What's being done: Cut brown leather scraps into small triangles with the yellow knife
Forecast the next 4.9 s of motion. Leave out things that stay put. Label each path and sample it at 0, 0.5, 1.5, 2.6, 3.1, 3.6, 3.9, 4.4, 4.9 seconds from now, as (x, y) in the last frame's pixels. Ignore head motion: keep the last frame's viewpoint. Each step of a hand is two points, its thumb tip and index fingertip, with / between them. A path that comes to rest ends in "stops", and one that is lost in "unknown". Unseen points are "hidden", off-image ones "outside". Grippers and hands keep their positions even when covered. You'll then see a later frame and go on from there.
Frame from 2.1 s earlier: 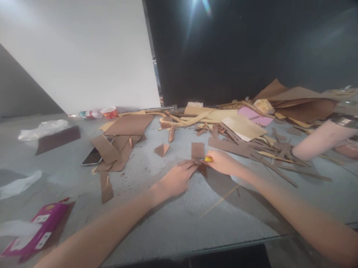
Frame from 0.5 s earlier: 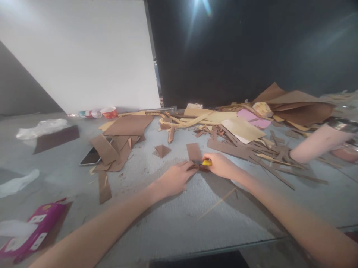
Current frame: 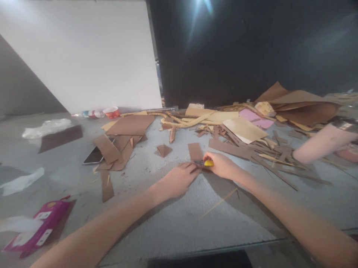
yellow utility knife: (208, 163) (208, 162) (208, 163) (209, 163) (209, 163) (210, 152) (207, 154) (203, 157) (199, 166)
left hand: (188, 180)/(203, 173) (195, 186)/(206, 172) (195, 190)/(207, 173) (194, 186)/(207, 174) (194, 186)/(205, 174) (179, 170)/(190, 171) (177, 169)/(187, 170) (175, 168)/(188, 165) (177, 166)/(190, 164)
right hand: (203, 166)/(205, 163) (204, 166)/(204, 163) (204, 166)/(205, 163) (209, 166)/(206, 164) (209, 166)/(206, 164) (212, 156)/(207, 153) (208, 160)/(205, 151) (207, 166)/(199, 151) (204, 172)/(195, 158)

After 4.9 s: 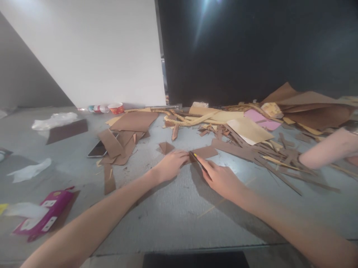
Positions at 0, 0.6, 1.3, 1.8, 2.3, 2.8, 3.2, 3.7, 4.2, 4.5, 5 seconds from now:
yellow utility knife: (200, 165) (198, 164) (197, 163) (197, 163) (197, 162) (198, 163) (200, 163) (201, 165) (205, 170) (207, 175) (214, 149)
left hand: (178, 164)/(191, 162) (184, 161)/(190, 164) (188, 161)/(191, 160) (188, 160)/(191, 160) (187, 160)/(191, 161) (188, 161)/(190, 163) (189, 161)/(191, 163) (190, 162)/(192, 162) (189, 162)/(193, 161) (188, 162)/(192, 162) (188, 159)/(182, 159)
right hand: (205, 171)/(196, 157) (201, 172)/(194, 158) (201, 171)/(195, 157) (201, 171)/(194, 157) (200, 171)/(194, 157) (200, 169)/(195, 156) (199, 167)/(193, 155) (201, 168)/(195, 157) (206, 172)/(198, 161) (209, 178)/(200, 165) (213, 153)/(209, 143)

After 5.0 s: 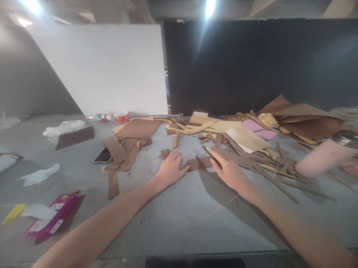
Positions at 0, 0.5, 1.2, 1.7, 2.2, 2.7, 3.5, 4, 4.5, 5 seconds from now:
brown leather strip: (199, 164) (200, 169) (208, 158) (206, 162) (203, 163) (208, 158) (203, 172) (200, 169) (201, 168) (204, 173)
small brown leather triangle: hidden hidden (186, 161) (186, 164) (186, 164) (186, 166) (189, 168) (188, 169) hidden hidden
left hand: (188, 166)/(183, 166) (184, 167)/(182, 167) (191, 161)/(189, 163) (192, 164)/(189, 163) (192, 165)/(192, 164) (188, 159)/(187, 165) (198, 172)/(196, 165) (196, 172)/(198, 168) (190, 173)/(198, 166) (192, 173)/(199, 173)
right hand: (213, 161)/(208, 151) (215, 158)/(209, 148) (225, 152)/(210, 156) (224, 163)/(205, 160) (210, 159)/(209, 165) (215, 154)/(212, 161) (196, 177)/(199, 180) (202, 168)/(205, 173) (204, 164)/(204, 164) (224, 147)/(226, 142)

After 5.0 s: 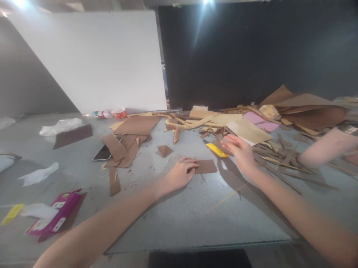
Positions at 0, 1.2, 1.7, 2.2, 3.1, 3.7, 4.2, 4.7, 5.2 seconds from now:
brown leather strip: (205, 167) (205, 165) (204, 166) (197, 166) (204, 163) (202, 165) (202, 162) stops
left hand: (193, 168)/(200, 167) (193, 172)/(202, 169) (192, 172)/(203, 169) (190, 160)/(194, 160) (193, 173)/(203, 171) (192, 171)/(201, 169) stops
right hand: (225, 140)/(227, 135) (210, 156)/(208, 158) (209, 158)/(207, 155) (207, 159)/(205, 156) (208, 158)/(210, 163) (202, 167)/(207, 173) (204, 165)/(204, 168) (209, 157)/(211, 159) (206, 160)/(208, 161)

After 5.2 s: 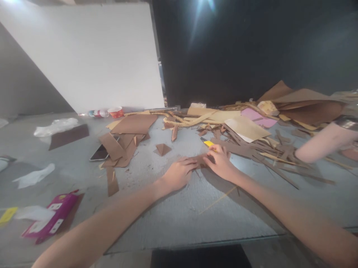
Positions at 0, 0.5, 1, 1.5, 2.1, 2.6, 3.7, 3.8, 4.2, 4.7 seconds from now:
right hand: (205, 158)/(207, 159) (205, 160)/(203, 163) (203, 166)/(204, 171) (206, 158)/(207, 157) (203, 163)/(201, 165) (202, 169)/(204, 173) (203, 168)/(204, 174) (203, 168)/(204, 173) (203, 168)/(207, 174) (205, 168)/(209, 175)

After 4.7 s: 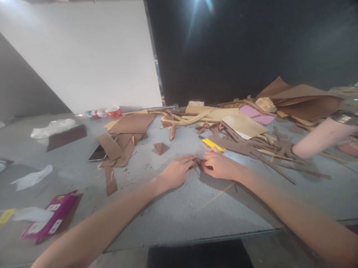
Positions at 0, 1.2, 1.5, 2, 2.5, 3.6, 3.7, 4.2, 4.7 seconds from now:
yellow utility knife: (213, 145) (213, 145) (213, 145) (213, 145) (209, 144) (202, 150) (202, 152) (202, 156) (197, 155)
brown leather strip: (198, 162) (198, 163) (198, 171) (200, 170) (200, 161) (194, 152) (193, 152) (189, 149) (192, 148)
left hand: (189, 168)/(198, 167) (187, 167)/(195, 167) (188, 168)/(197, 167) (190, 169)/(200, 168) (187, 167)/(194, 165) (189, 168)/(194, 159) (189, 167)/(193, 159) (187, 165)/(189, 154) (185, 163)/(189, 152)
right hand: (203, 166)/(207, 172) (207, 164)/(217, 174) (205, 160)/(203, 160) (202, 161)/(198, 155) (206, 154)/(203, 151) (207, 155)/(203, 149) (204, 157)/(203, 150) (202, 160)/(200, 152) (200, 160)/(197, 155)

